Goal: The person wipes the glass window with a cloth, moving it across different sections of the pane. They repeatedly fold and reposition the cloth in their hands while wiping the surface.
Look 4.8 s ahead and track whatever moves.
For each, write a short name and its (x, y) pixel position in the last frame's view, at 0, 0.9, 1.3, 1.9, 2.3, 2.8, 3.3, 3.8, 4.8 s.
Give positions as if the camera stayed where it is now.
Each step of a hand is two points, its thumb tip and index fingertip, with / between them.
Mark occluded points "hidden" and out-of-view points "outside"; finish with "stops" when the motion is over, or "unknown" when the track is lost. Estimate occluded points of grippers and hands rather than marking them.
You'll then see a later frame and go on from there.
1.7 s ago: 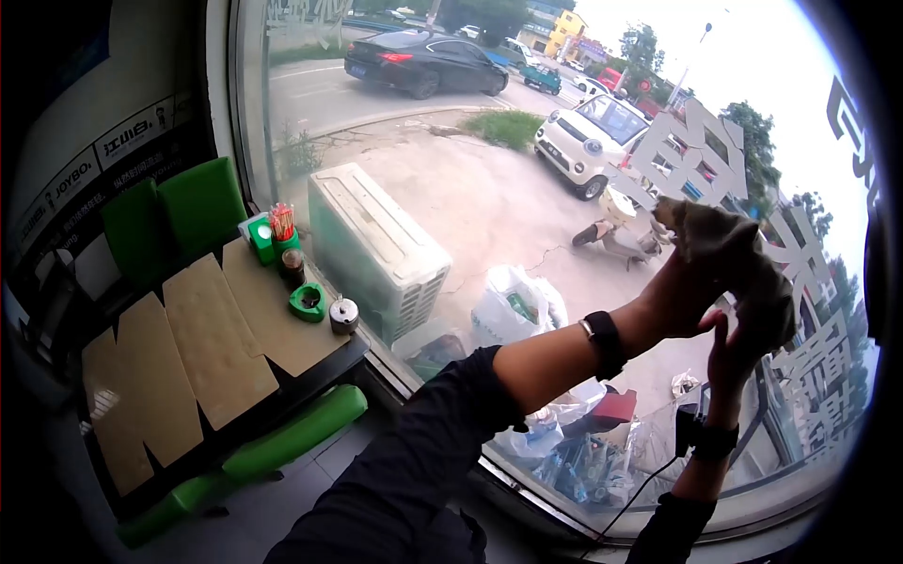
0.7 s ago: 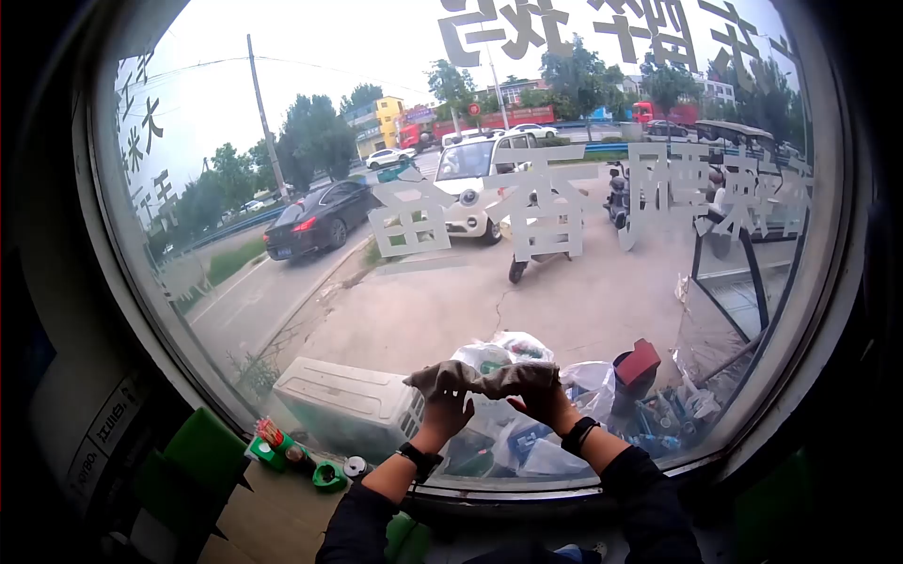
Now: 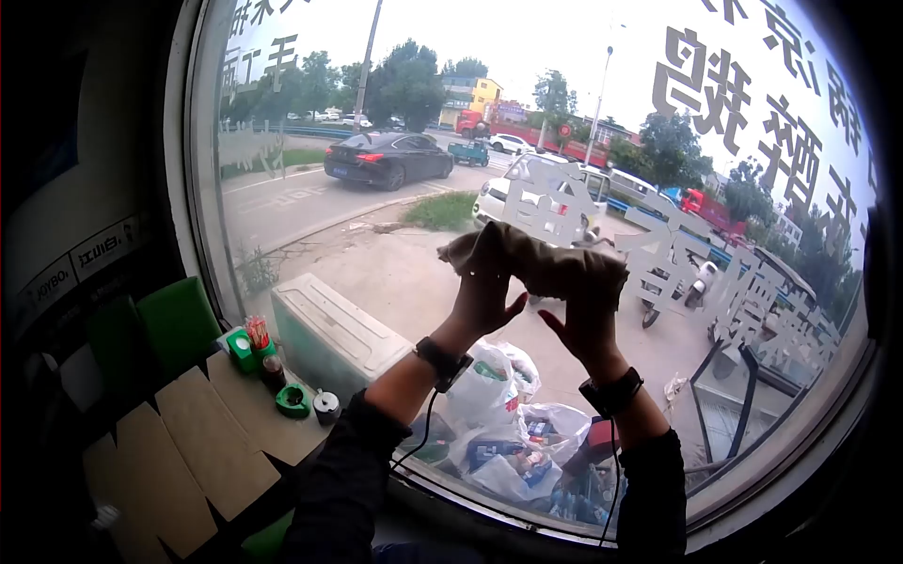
gray-brown cleaning cloth: (536, 264) (535, 278) (565, 301) (586, 398) (567, 189) (547, 404) (637, 242) (553, 420) (716, 320)
left hand: (519, 293)/(517, 261) (507, 320)/(508, 284) (533, 333)/(542, 293) (559, 417)/(572, 393) (632, 246)/(646, 215) (523, 426)/(533, 395) (600, 282)/(608, 239) (519, 442)/(530, 413) (685, 338)/(687, 302)
right hand: (543, 317)/(560, 270) (548, 320)/(571, 278) (586, 332)/(610, 295) (606, 419)/(623, 395) (684, 260)/(709, 229) (563, 422)/(574, 404) (642, 286)/(670, 251) (569, 429)/(579, 420) (707, 368)/(745, 330)

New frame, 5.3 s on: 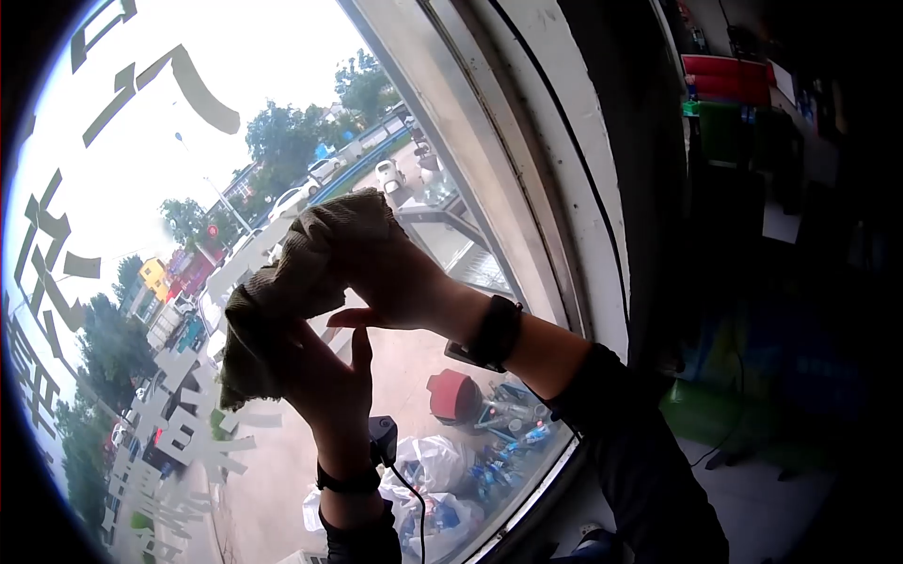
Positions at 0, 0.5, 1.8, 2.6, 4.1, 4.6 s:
gray-brown cleaning cloth: (293, 279) (459, 309) outside (100, 431) (226, 261) (79, 481)
left hand: (352, 324)/(269, 295) (488, 355)/(447, 323) outside (120, 465)/(93, 445) (259, 337)/(207, 277) unknown
right hand: (329, 326)/(302, 233) (477, 304)/(484, 265) outside (151, 465)/(110, 418) (318, 300)/(302, 251) (120, 497)/(93, 467)

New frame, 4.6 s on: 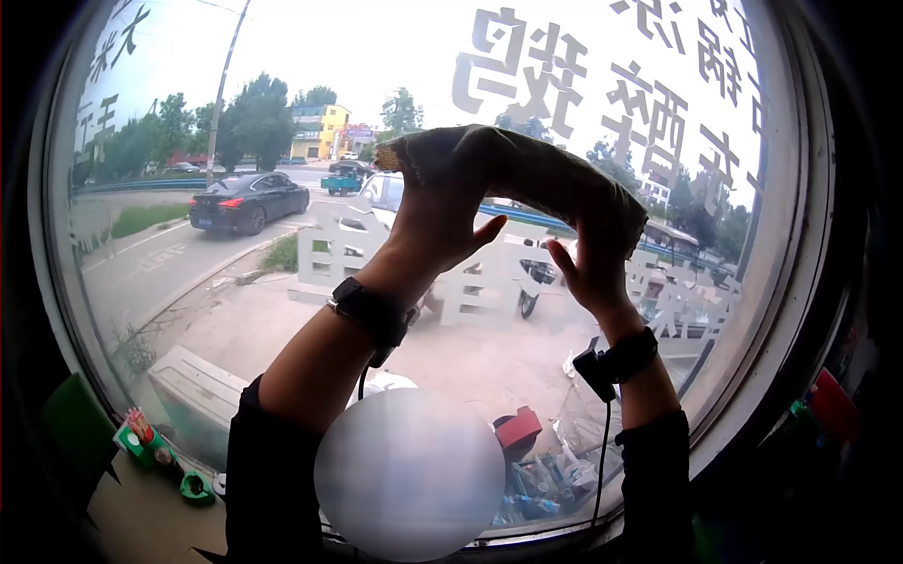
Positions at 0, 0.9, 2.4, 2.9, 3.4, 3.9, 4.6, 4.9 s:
gray-brown cleaning cloth: (522, 169) (291, 282) hidden (661, 364) (599, 316) (446, 357) (453, 310) (444, 337)
left hand: (500, 218)/(505, 160) (299, 315)/(284, 268) unknown
right hand: (549, 240)/(573, 202) (312, 341)/(296, 294) unknown

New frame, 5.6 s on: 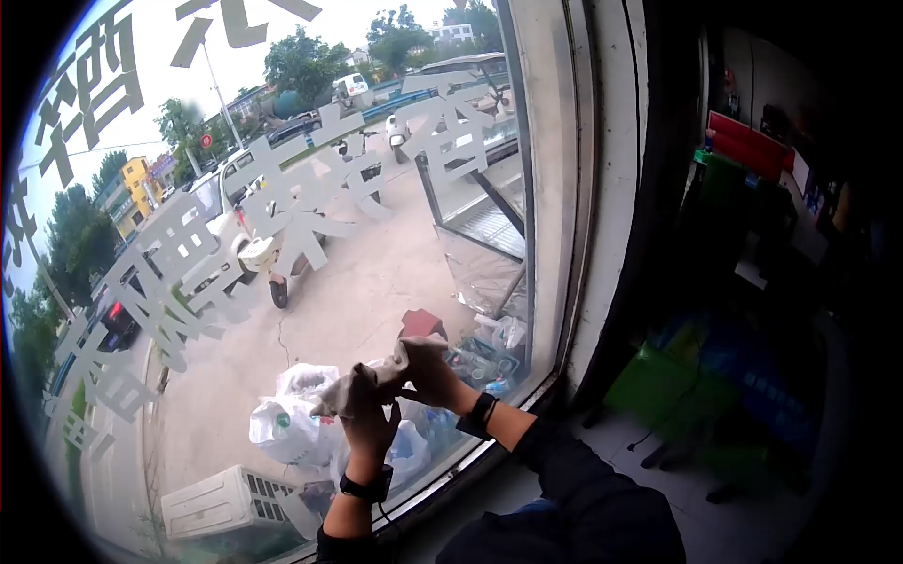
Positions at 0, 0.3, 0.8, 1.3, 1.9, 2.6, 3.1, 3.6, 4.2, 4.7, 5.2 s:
gray-brown cleaning cloth: (381, 376) (458, 284) (518, 281) (502, 166) (480, 97) (494, 340) (501, 497) outside outside (214, 538) (190, 485)
left hand: (387, 402)/(368, 375) (465, 313)/(442, 284) (529, 298)/(518, 264) (512, 197)/(499, 155) (493, 136)/(488, 86) (490, 369)/(489, 350) (487, 519)/(477, 501) outside outside (212, 561)/(197, 549) (200, 509)/(183, 493)
right hand: (394, 388)/(389, 354) (472, 297)/(471, 267) (531, 296)/(528, 273) (505, 193)/(504, 154) (487, 128)/(492, 87) (520, 332)/(515, 325) (520, 479)/(511, 486) outside outside (241, 528)/(234, 525) (212, 507)/(190, 489)

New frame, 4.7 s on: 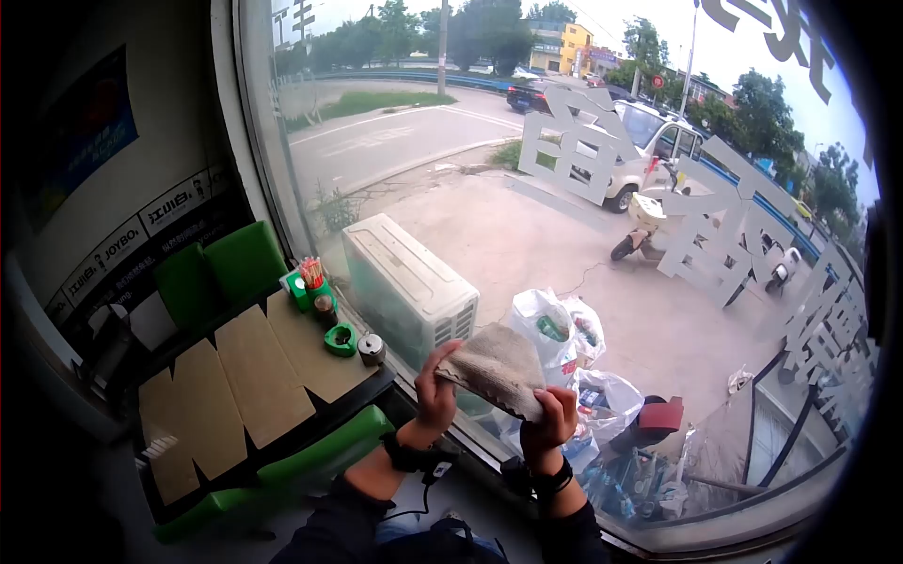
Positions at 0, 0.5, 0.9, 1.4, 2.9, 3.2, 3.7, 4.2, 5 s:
gray-brown cleaning cloth: (494, 369) (522, 304) (473, 159) (470, 242) (464, 191) (451, 120) (437, 177) (462, 228) (465, 271)
left hand: (451, 369)/(456, 347) (487, 318)/(501, 295) (450, 205)/(450, 181) (450, 269)/(453, 238) (446, 223)/(445, 188) (435, 153)/(431, 125) (429, 192)/(419, 163) (455, 248)/(449, 210) (454, 284)/(451, 244)
right hand: (528, 399)/(537, 396) (512, 340)/(525, 312) (457, 201)/(469, 181) (459, 279)/(478, 255) (454, 226)/(466, 202) (448, 176)/(459, 137) (447, 228)/(447, 189) (467, 270)/(476, 236) (465, 295)/(475, 271)

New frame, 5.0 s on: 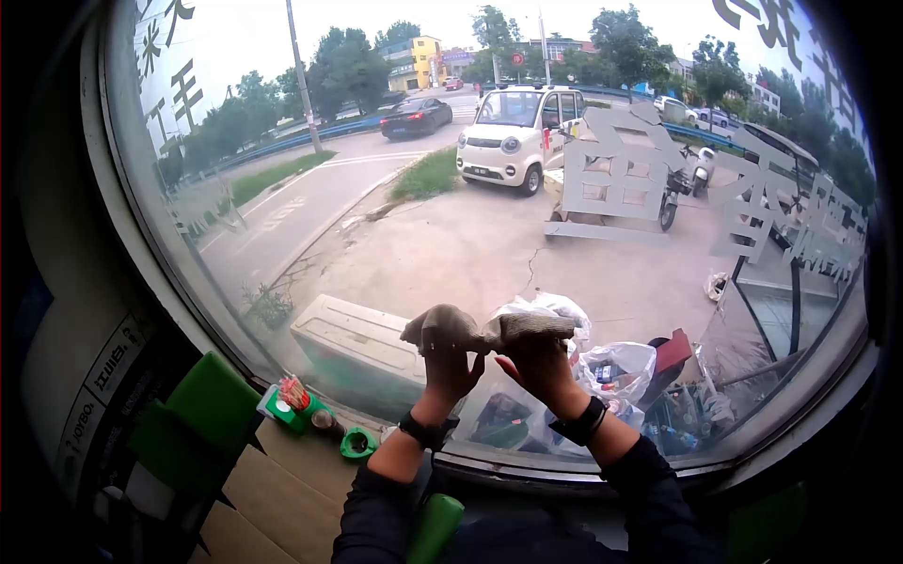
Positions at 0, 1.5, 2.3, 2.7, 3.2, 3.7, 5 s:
gray-brown cleaning cloth: (488, 333) (559, 394) (546, 394) (552, 215) (512, 406) (504, 276) (497, 339)
left hand: (479, 350)/(461, 312) (545, 417)/(554, 389) (523, 415)/(541, 388) (508, 274)/(514, 241) (482, 428)/(495, 406) (468, 335)/(456, 301) (487, 362)/(468, 322)
right hand: (499, 356)/(500, 329) (567, 406)/(573, 381) (554, 408)/(560, 392) (580, 271)/(590, 240) (537, 423)/(534, 407) (522, 325)/(528, 304) (515, 374)/(520, 349)

